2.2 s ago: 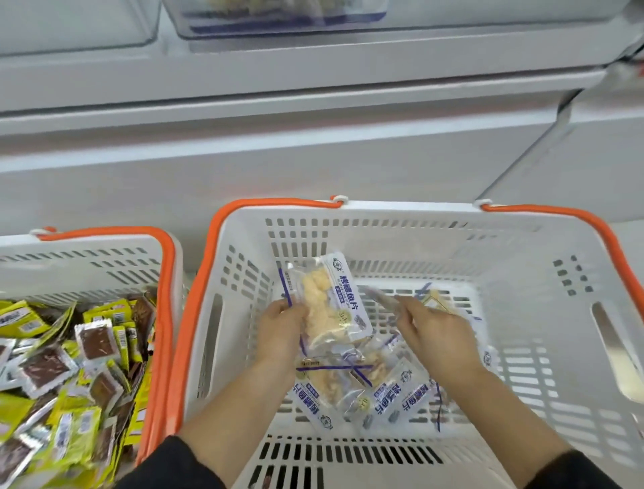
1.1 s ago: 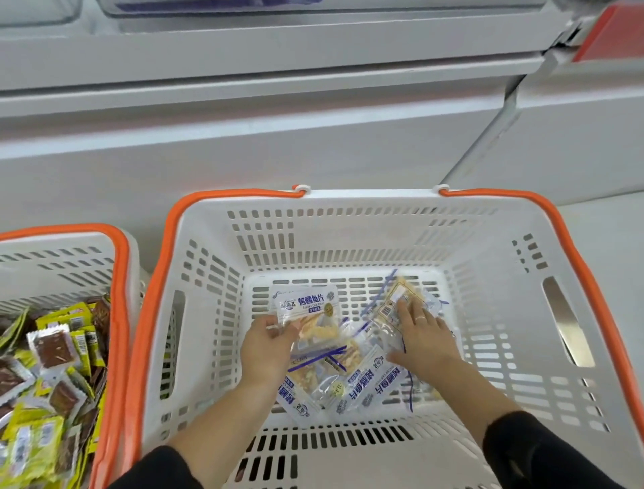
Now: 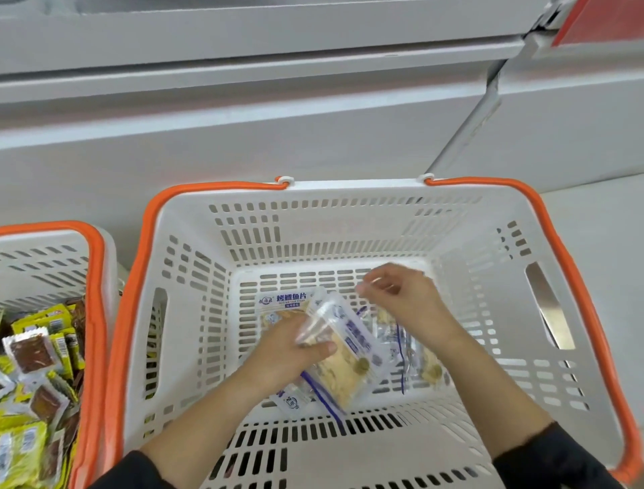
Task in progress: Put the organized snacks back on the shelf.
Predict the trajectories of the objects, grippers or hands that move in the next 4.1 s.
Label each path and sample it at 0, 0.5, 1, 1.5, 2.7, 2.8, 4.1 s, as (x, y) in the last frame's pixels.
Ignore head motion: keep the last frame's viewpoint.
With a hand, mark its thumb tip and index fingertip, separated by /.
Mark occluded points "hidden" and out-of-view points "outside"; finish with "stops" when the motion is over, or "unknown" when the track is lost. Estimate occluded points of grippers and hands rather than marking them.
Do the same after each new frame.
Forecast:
clear and white fish snack packet: (342, 358) (317, 327) (281, 290) hidden hidden hidden hidden
clear and white fish snack packet: (423, 361) (416, 355) (402, 322) hidden hidden hidden outside
left hand: (337, 342)/(330, 326) (312, 314)/(286, 293) (285, 269)/(245, 250) unknown
right hand: (354, 287)/(361, 282) (417, 340)/(405, 307) (416, 298)/(407, 306) unknown

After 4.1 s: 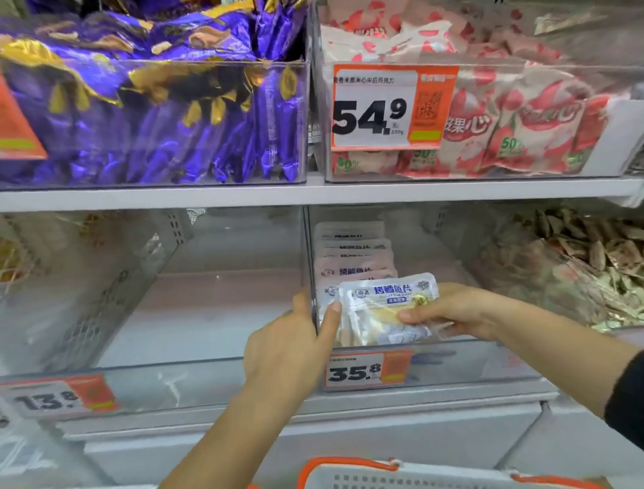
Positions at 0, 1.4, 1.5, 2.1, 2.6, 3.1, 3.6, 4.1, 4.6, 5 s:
clear and white fish snack packet: (388, 315) (383, 334) (384, 333) (385, 328) (382, 330) (385, 332) (379, 333) stops
left hand: (334, 298)/(309, 291) (337, 300)/(311, 291) (337, 299)/(312, 294) (337, 300)/(311, 288) (335, 299)/(312, 297) (334, 299)/(309, 288) (339, 299)/(307, 307) outside outside outside
right hand: (393, 328)/(396, 313) (338, 286)/(341, 308) (348, 277)/(347, 285) (399, 305)/(389, 291) (387, 295)/(392, 275) (412, 326)/(405, 337) (399, 260)/(394, 282) outside outside outside

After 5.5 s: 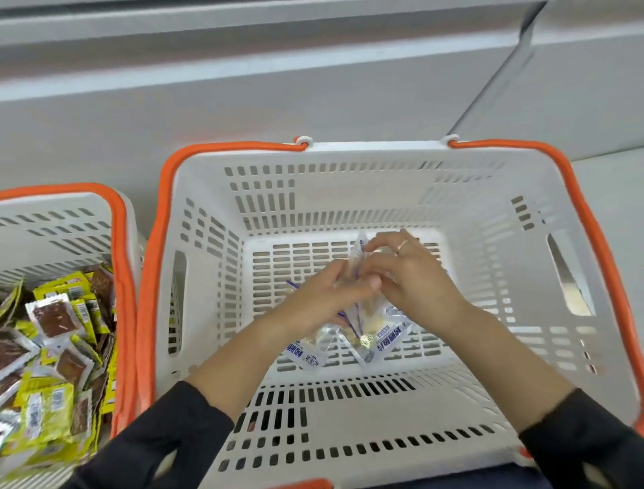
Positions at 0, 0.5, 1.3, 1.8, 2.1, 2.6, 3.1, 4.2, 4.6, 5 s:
clear and white fish snack packet: (347, 287) (313, 299) (308, 249) hidden hidden hidden hidden hidden hidden hidden
clear and white fish snack packet: (364, 277) (330, 296) (336, 244) hidden hidden hidden hidden hidden hidden hidden
clear and white fish snack packet: (412, 287) (408, 290) (407, 268) (468, 169) hidden hidden hidden outside outside outside
left hand: (381, 281)/(373, 272) (315, 304)/(304, 286) (313, 262)/(307, 237) unknown
right hand: (368, 274)/(360, 273) (422, 323)/(407, 268) (427, 259)/(417, 262) (536, 65)/outside unknown

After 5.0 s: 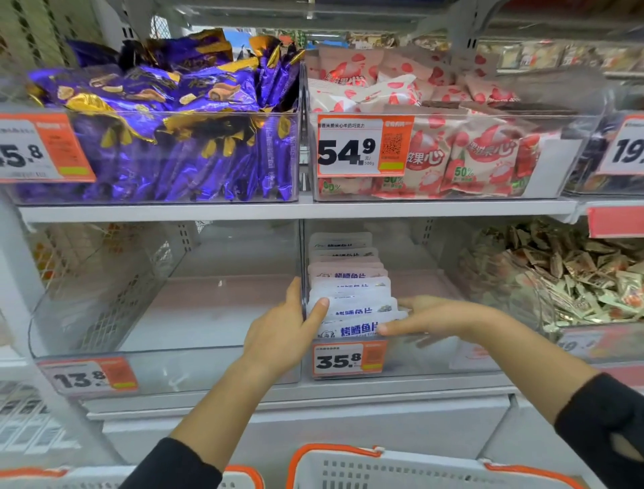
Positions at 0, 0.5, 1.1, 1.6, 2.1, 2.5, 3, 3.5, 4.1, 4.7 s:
left hand: (323, 295)/(296, 269) (328, 293)/(299, 267) (319, 293)/(300, 266) (319, 295)/(300, 266) (318, 295)/(299, 268) (318, 296)/(300, 269) (319, 295)/(301, 269) (317, 331)/(325, 303) outside outside
right hand: (374, 334)/(372, 320) (383, 252)/(379, 282) (342, 249)/(344, 263) (362, 242)/(362, 258) (361, 247)/(362, 246) (369, 244)/(366, 246) (363, 268)/(355, 285) (471, 314)/(454, 315) outside outside

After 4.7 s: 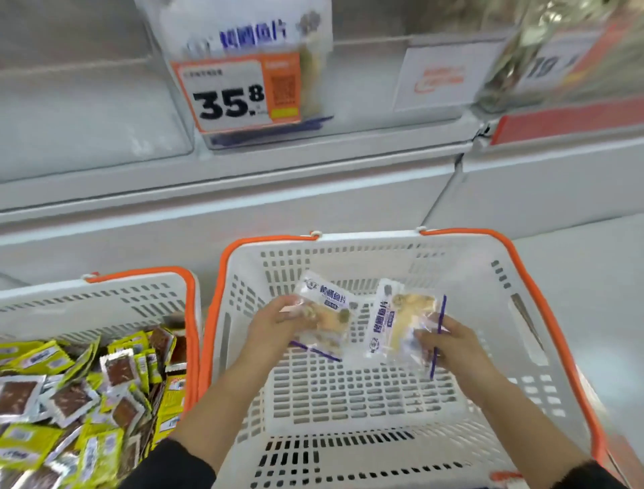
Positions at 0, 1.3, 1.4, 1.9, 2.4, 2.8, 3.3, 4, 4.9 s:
clear and white fish snack packet: (252, 55) (262, 42) (273, 62) (267, 79) (262, 71) hidden hidden hidden hidden
clear and white fish snack packet: (322, 315) outside outside outside outside hidden hidden hidden hidden
clear and white fish snack packet: (406, 327) outside outside outside (333, 1) (327, 48) (289, 46) (256, 57) (260, 67)
left hand: (316, 318)/(309, 307) outside (246, 27)/(229, 4) (244, 62)/(221, 41) (255, 59)/(226, 28) outside outside outside outside
right hand: (416, 338)/(417, 319) outside outside outside (356, 24)/(354, 13) (348, 4)/(376, 48) outside/(341, 43) outside/(319, 41) outside/(307, 29)

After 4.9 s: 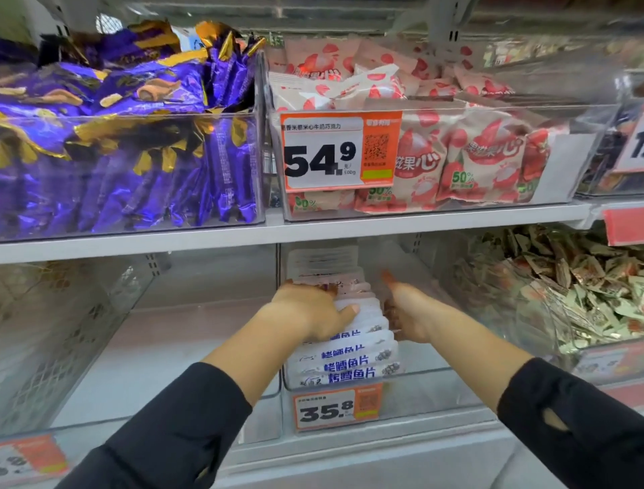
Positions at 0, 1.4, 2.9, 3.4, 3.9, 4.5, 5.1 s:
left hand: (356, 302)/(333, 293) (293, 295)/(292, 289) (297, 285)/(306, 279) stops
right hand: (380, 268)/(371, 305) (341, 268)/(339, 276) (303, 288)/(315, 268) (356, 302)/(365, 318) (349, 355)/(359, 338) (345, 291)/(348, 297) (341, 276)/(347, 290)

